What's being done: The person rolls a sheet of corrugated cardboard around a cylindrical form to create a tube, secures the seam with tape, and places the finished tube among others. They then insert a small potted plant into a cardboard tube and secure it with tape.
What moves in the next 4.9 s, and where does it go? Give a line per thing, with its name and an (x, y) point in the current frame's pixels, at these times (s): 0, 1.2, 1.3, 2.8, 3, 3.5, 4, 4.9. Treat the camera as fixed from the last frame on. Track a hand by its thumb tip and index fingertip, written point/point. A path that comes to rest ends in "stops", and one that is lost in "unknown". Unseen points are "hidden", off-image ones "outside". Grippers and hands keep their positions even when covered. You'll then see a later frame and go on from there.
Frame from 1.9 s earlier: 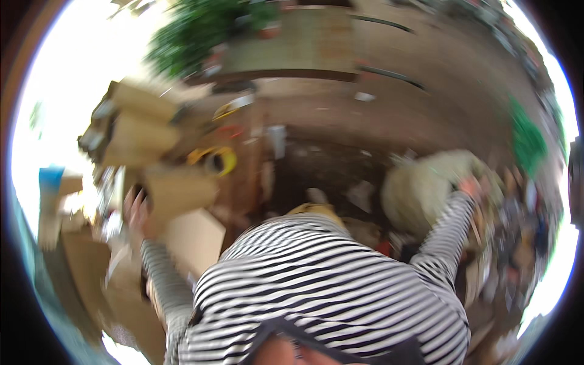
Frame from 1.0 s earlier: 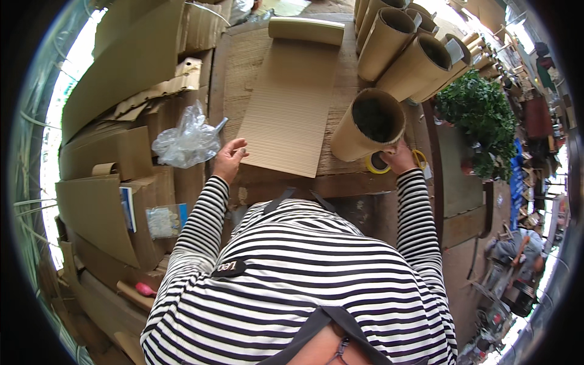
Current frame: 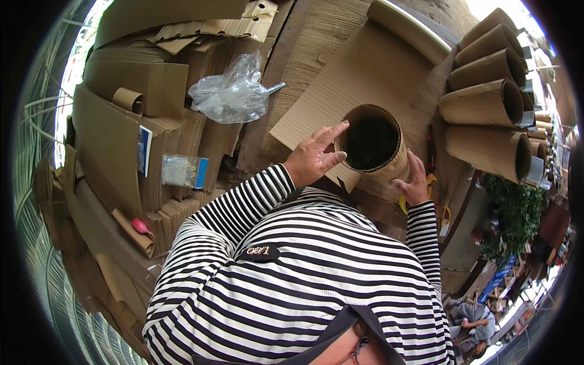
potted plant in cardboard tube: (374, 144) (337, 127) (333, 125) (334, 141) (330, 144) (325, 144) (288, 135) (306, 144)
corrugated cardboard sheet with rolled end: (365, 82) (365, 82) (365, 82) (366, 89) (368, 92) (362, 94) (355, 95) (357, 101)
left hand: (345, 156)/(343, 123) (302, 138)/(296, 129) (299, 139)/(293, 131) (287, 138)/(287, 127) (288, 138)/(290, 129) (285, 151)/(286, 134) (282, 153)/(279, 131) (262, 142)/(267, 132)
right hand: (390, 182)/(408, 151) (399, 141)/(395, 145) (397, 134)/(391, 141) (385, 191)/(391, 154) (385, 193)/(389, 154) (380, 196)/(384, 156) (372, 201)/(377, 159) (359, 203)/(369, 163)

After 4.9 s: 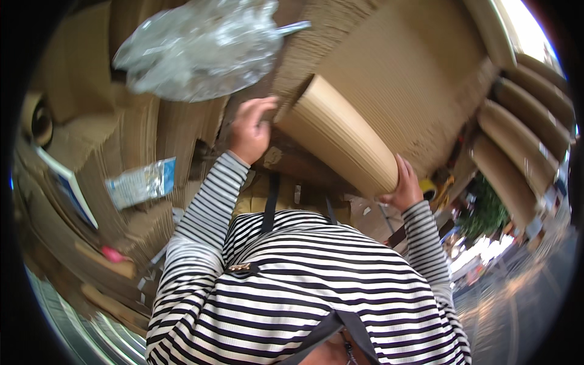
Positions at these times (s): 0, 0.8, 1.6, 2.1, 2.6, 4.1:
potted plant in cardboard tube: (339, 137) (369, 143) (377, 142) (376, 139) (370, 139) (376, 103)
corrugated cardboard sheet with rolled end: (406, 78) (406, 78) (423, 69) (428, 73) (414, 84) (438, 46)
left hand: (262, 120)/(272, 106) (362, 166)/(402, 140) (364, 154)/(404, 125) (367, 149)/(405, 123) (366, 158)/(404, 132) (393, 136)/(417, 110)
right hand: (381, 200)/(399, 155) (370, 181)/(374, 172) (359, 160)/(360, 151) (361, 167)/(362, 159) (401, 177)/(383, 159) (389, 149)/(421, 125)

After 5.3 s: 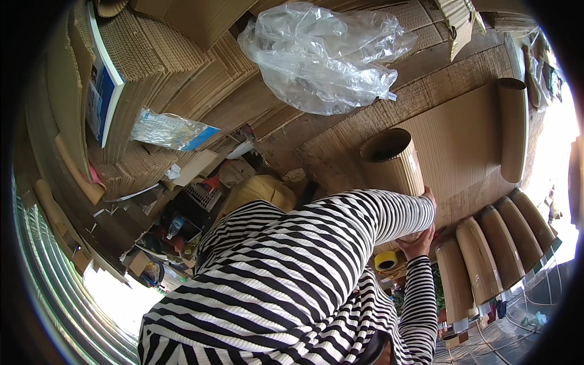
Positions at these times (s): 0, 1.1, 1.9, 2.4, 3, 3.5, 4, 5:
potted plant in cardboard tube: (395, 173) (395, 192) (382, 183) (375, 174) (378, 178) (385, 188) stops
corrugated cardboard sheet with rolled end: (461, 151) (456, 144) (453, 136) (453, 136) (453, 136) (453, 136) (442, 128) (455, 141)
red and black utility knife: (430, 241) (430, 241) (441, 209) (397, 156) (406, 174) (428, 223) (427, 226) (424, 232)
left hand: (425, 220)/(424, 214) (384, 219)/(423, 200) (385, 218)/(417, 205) (396, 220)/(402, 212) (397, 221)/(410, 208) (383, 221)/(415, 210) (381, 221)/(414, 208) (384, 224)/(415, 210)
right hand: (398, 241)/(431, 217) (403, 221)/(427, 203) (430, 211)/(440, 202) (403, 166)/(395, 139) (406, 181)/(399, 159) (429, 238)/(427, 219) (430, 175)/(436, 177) (389, 233)/(423, 211)

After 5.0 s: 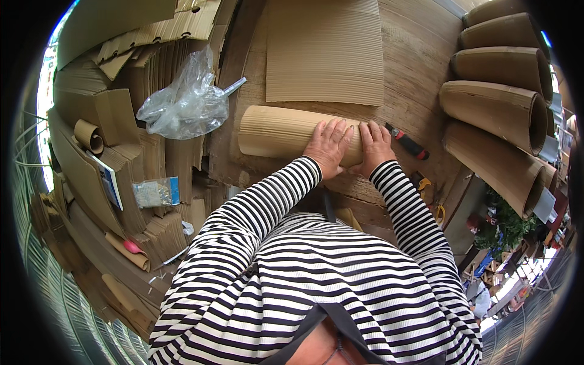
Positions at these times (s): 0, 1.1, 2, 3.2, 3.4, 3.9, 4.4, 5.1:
potted plant in cardboard tube: (303, 135) (309, 165) (307, 169) (302, 174) stops
yellow tape dispenser: (422, 185) (422, 185) (422, 185) (408, 206) (400, 235) (367, 199) (366, 196) (373, 206)
left hand: (343, 166)/(350, 128) (341, 170)/(353, 144) (338, 168)/(345, 152) (340, 193)/(358, 178) (343, 193)/(359, 179) (348, 193)/(358, 182) (349, 196)/(357, 186) (350, 195)/(360, 181)
right hand: (354, 170)/(363, 123) (349, 178)/(350, 174) (342, 185)/(343, 181) (409, 206)/(424, 196) (403, 230)/(421, 207) (371, 193)/(390, 174) (372, 192)/(392, 172) (385, 205)/(400, 180)

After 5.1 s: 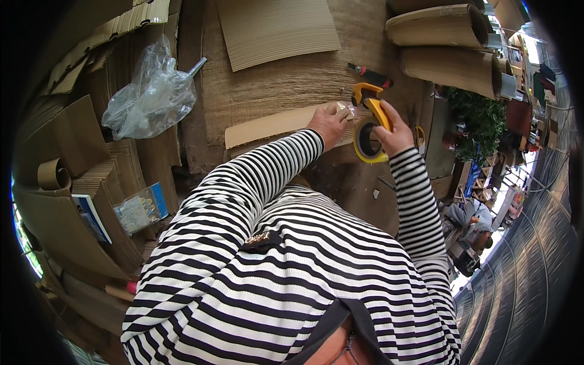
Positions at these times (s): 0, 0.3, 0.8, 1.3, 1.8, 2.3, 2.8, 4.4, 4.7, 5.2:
potted plant in cardboard tube: (287, 129) (291, 127) (282, 122) (287, 121) (285, 122) (291, 135) (285, 123) (278, 77) (284, 77) (282, 116)
yellow tape dispenser: (372, 125) (356, 156) (350, 155) (351, 180) (345, 154) (347, 157) (351, 157) (364, 160) (340, 128) (342, 136)
left hand: (339, 136)/(344, 119) (338, 135)/(347, 112) (332, 135)/(342, 100) (332, 139)/(338, 97) (336, 132)/(335, 87) (332, 154)/(338, 140) (318, 141)/(318, 141) (333, 82)/(334, 60) (334, 80)/(334, 57) (314, 87)/(318, 73)
right hand: (377, 129)/(381, 104) (357, 168)/(366, 143) (346, 170)/(357, 146) (348, 197)/(356, 176) (342, 171)/(349, 148) (346, 172)/(351, 150) (350, 170)/(354, 150) (360, 177)/(373, 148) (336, 144)/(344, 123) (339, 157)/(345, 132)

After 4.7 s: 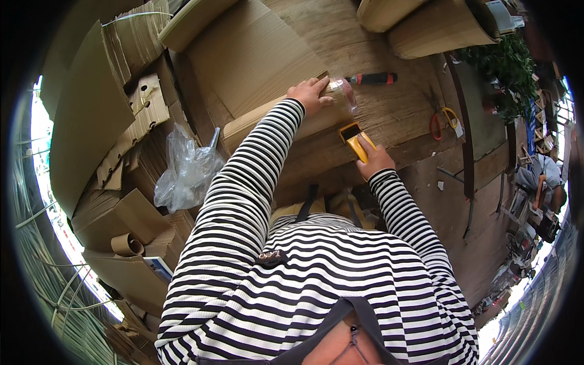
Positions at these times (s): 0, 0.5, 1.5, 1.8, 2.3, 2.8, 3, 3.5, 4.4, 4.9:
potted plant in cardboard tube: (290, 119) (304, 153) (280, 134) (303, 168) (272, 145) (278, 138) (285, 141) (300, 146) (293, 139) (321, 166)
yellow tape dispenser: (359, 146) (362, 154) (341, 128) (369, 157) (349, 131) (339, 129) (344, 130) (346, 132) (350, 131) (377, 160)
left hand: (332, 103)/(324, 80) (317, 118)/(318, 102) (306, 119)/(288, 84) (325, 136)/(321, 110) (314, 128)/(294, 93) (303, 125)/(287, 85) (307, 125)/(300, 90) (325, 134)/(306, 99) (310, 122)/(296, 89) (337, 140)/(328, 109)
right hand: (359, 163)/(361, 139) (366, 175)/(363, 149) (352, 147)/(344, 127) (377, 173)/(370, 149) (368, 157)/(357, 126) (352, 147)/(342, 127) (356, 149)/(348, 127) (354, 159)/(349, 134) (362, 148)/(353, 129) (385, 179)/(378, 156)

